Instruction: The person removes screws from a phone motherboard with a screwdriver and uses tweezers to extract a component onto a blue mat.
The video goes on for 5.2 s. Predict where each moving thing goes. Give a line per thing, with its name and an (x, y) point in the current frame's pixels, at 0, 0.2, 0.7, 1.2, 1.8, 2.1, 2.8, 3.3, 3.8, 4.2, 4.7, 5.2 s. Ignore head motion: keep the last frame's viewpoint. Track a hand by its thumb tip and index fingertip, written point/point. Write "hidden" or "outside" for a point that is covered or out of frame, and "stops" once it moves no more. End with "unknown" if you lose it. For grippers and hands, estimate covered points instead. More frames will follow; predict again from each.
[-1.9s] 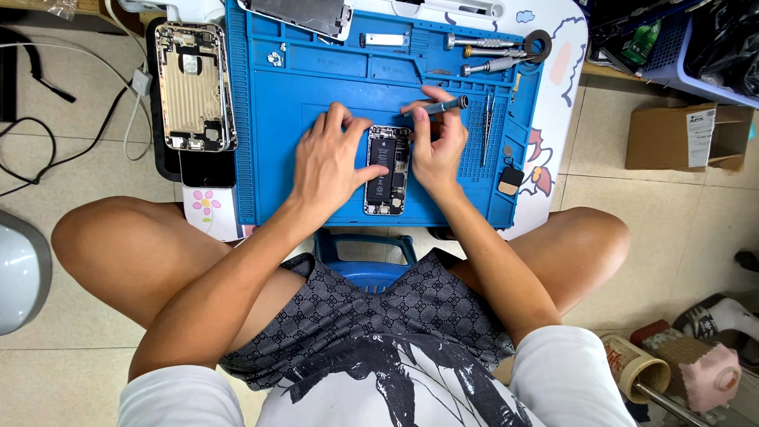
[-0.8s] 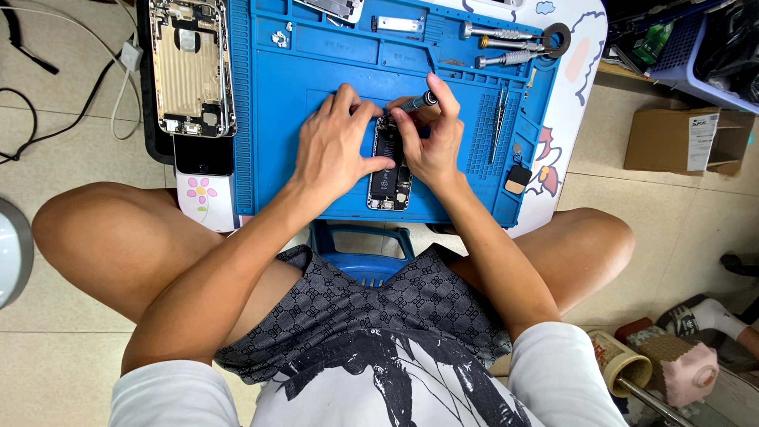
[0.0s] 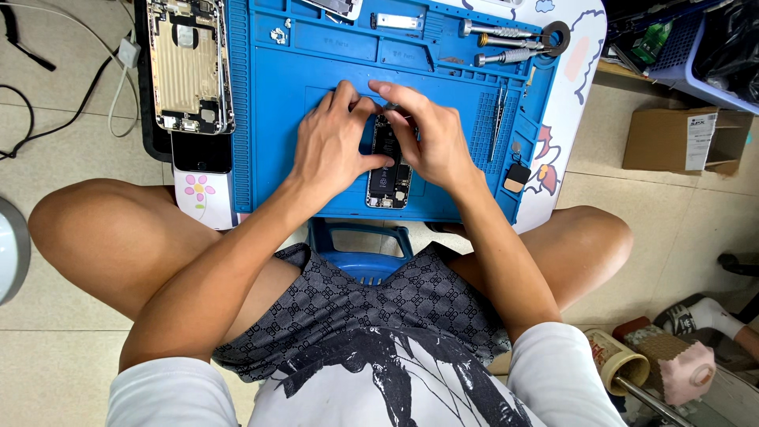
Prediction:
light blue precision screwdriver: (396, 108) (409, 110) (412, 110) (408, 111) (411, 105) (411, 112) (412, 110) (411, 115) (414, 111) (415, 105) (451, 86) (437, 91)
left hand: (385, 166)/(371, 117) (389, 165)/(370, 115) (390, 165)/(369, 114) (387, 166)/(376, 114) (390, 165)/(367, 115) (390, 165)/(365, 116) (389, 165)/(373, 113) (391, 165)/(373, 111) (390, 165)/(375, 111) (390, 165)/(371, 112) (387, 126)/(376, 106) (381, 100)/(384, 98)
right hand: (391, 113)/(383, 89) (392, 103)/(392, 90) (387, 107)/(410, 98) (395, 101)/(401, 107) (392, 96)/(407, 93) (390, 103)/(405, 96) (407, 97)/(409, 100) (407, 108)/(411, 101) (405, 94)/(409, 99) (406, 98)/(410, 90) (453, 77)/(466, 78) (447, 80)/(456, 84)

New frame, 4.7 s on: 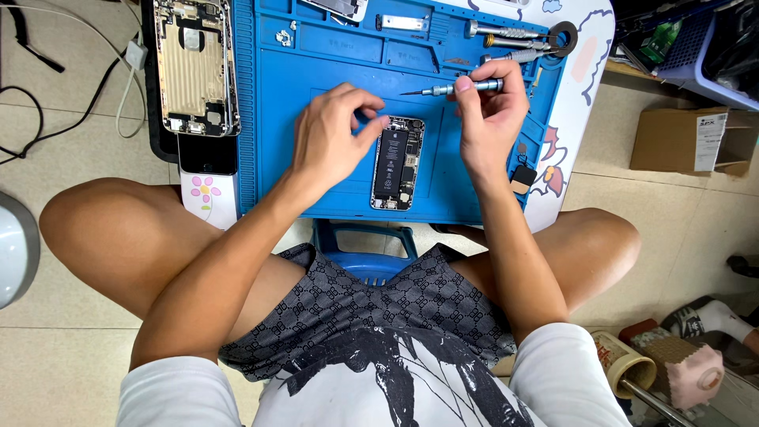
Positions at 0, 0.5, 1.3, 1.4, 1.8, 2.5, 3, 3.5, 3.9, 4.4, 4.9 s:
light blue precision screwdriver: (457, 88) (442, 93) (443, 95) (443, 95) (454, 89) (455, 92) (447, 106) (409, 129) (309, 53) (294, 65) (358, 106)
curved metal tweezers: (504, 123) (504, 123) (504, 123) (504, 123) (504, 123) (504, 123) (504, 123) (504, 123) (502, 125) (464, 143) (424, 125)
tiny silver screw: (401, 94) (390, 96) (391, 100) (390, 100) (376, 89) (355, 73) stops
left hand: (392, 127)/(381, 108) (386, 102)/(389, 100) (385, 104)/(389, 109) (384, 102)/(386, 109) (337, 73)/(335, 75) (321, 73)/(333, 82) (342, 71)/(336, 64) (412, 118)/(414, 111) (317, 33)/(343, 31) (339, 45)/(343, 45) (411, 119)/(412, 99)
right hand: (458, 79)/(472, 80) (453, 82)/(462, 86) (450, 83)/(461, 86) (448, 85)/(460, 86) (461, 79)/(473, 83) (460, 83)/(472, 82) (441, 115)/(448, 98) (406, 137)/(415, 122) (504, 105)/(518, 118) (466, 123)/(478, 122) (434, 126)/(433, 118)

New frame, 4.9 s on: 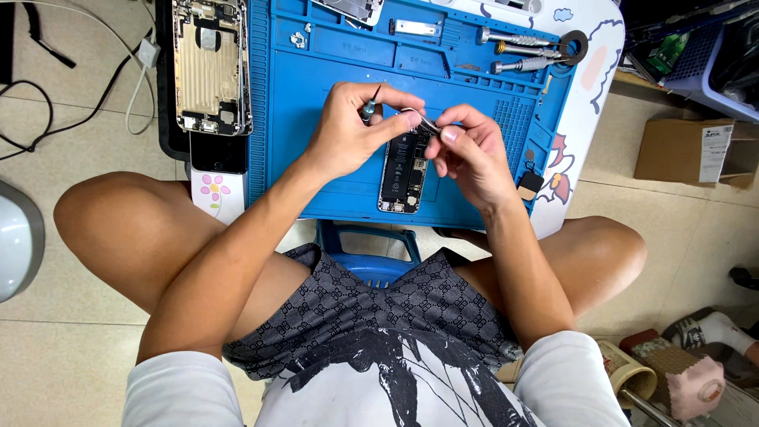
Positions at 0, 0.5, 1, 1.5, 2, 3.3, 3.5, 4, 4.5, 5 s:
light blue precision screwdriver: (369, 108) (369, 104) (308, 66) (307, 159) (311, 161) (303, 173) stops
curved metal tweezers: (434, 128) (447, 128) (467, 101) (403, 88) (402, 89) (354, 81) (369, 87) (426, 99) (420, 98) (379, 94)
left hand: (422, 122)/(423, 102) (414, 95)/(419, 93) (350, 54)/(345, 71) (345, 134)/(350, 114) (351, 144)/(359, 117) (343, 151)/(349, 135) (342, 151)/(349, 141) (344, 150)/(349, 128) stops
right hand: (443, 129)/(442, 121) (424, 116)/(422, 106) (441, 99)/(442, 84) (391, 84)/(386, 80) (388, 85)/(385, 81) (339, 80)/(334, 72) (351, 84)/(346, 72) (411, 91)/(409, 82) (404, 88)/(402, 82) (364, 87)/(360, 82)

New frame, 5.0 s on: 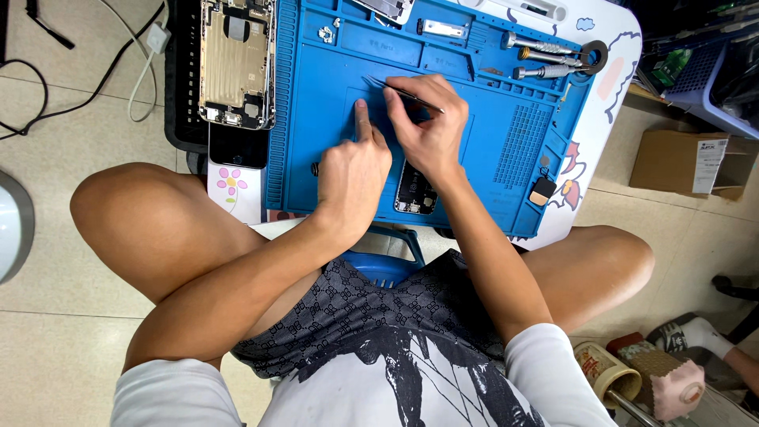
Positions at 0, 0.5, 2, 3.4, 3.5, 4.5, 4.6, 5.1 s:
light blue precision screwdriver: (317, 168) (317, 169) (375, 136) (497, 114) (490, 117) (463, 125) (462, 125) (452, 133)
curved metal tweezers: (409, 96) (389, 86) (499, 134) (533, 112) stops
left hand: (358, 151)/(366, 130) (360, 149)/(366, 127) (383, 139)/(382, 113) (431, 171)/(426, 113) (423, 171)/(424, 117) (417, 168)/(424, 116) (416, 168)/(424, 116) (416, 167)/(418, 123)
right hand: (391, 89)/(387, 83) (373, 81)/(369, 75) (476, 149)/(486, 123) (498, 111)/(513, 86) (479, 116)/(504, 84) (450, 124)/(465, 103) (451, 123)/(465, 102) (437, 130)/(448, 113)

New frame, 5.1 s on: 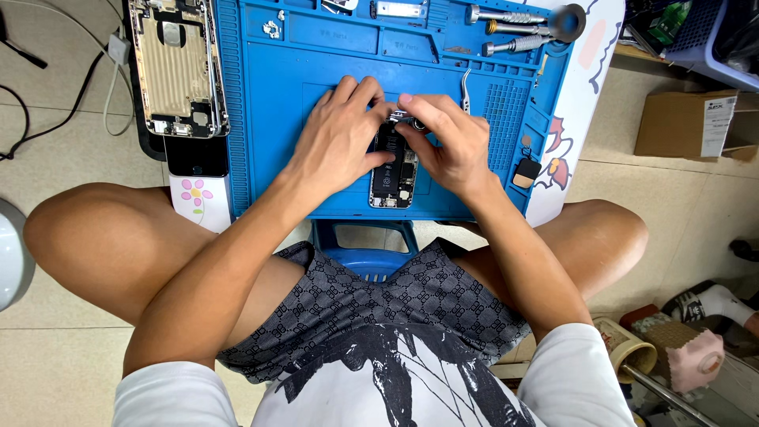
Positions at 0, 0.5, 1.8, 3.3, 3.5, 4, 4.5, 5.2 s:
right hand: (401, 119)/(407, 100) (416, 116)/(422, 97) (406, 105)/(425, 108) (414, 117)/(411, 115) (385, 125)/(402, 124) (407, 108)/(413, 111) (415, 118)/(415, 112) (399, 113)/(420, 118)

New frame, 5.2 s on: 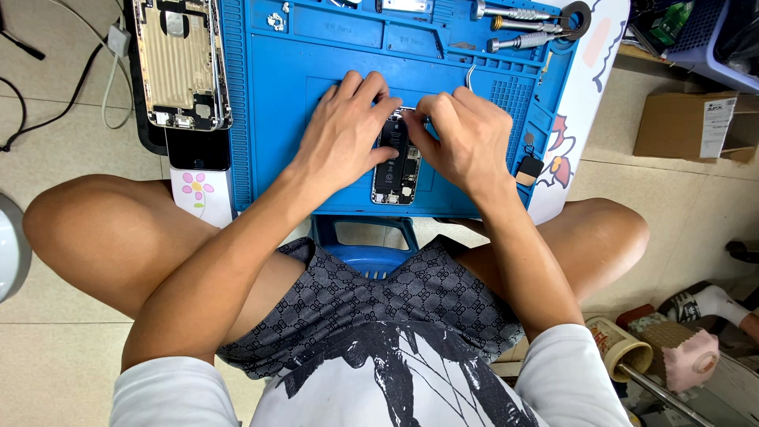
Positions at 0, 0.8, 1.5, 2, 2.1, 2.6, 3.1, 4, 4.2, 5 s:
light blue precision screwdriver: (423, 119) (424, 118) (472, 100) (466, 99) (466, 99) (467, 99) (464, 102) (453, 108) (449, 112) (434, 116)
left hand: (393, 155)/(394, 106) (394, 156)/(392, 108) (399, 148)/(399, 96) (409, 112)/(408, 110) (408, 113)/(407, 113) (315, 76)/(312, 78) (318, 74)/(315, 72) (388, 123)/(378, 102) (394, 141)/(388, 101) (392, 142)/(387, 104)
right hand: (405, 109)/(425, 114) (425, 102)/(425, 113) (477, 83)/(490, 83) (470, 83)/(484, 86) (470, 84)/(482, 87) (471, 83)/(484, 84) (464, 89)/(476, 88) (443, 102)/(461, 89) (433, 105)/(447, 98) (419, 107)/(425, 107)

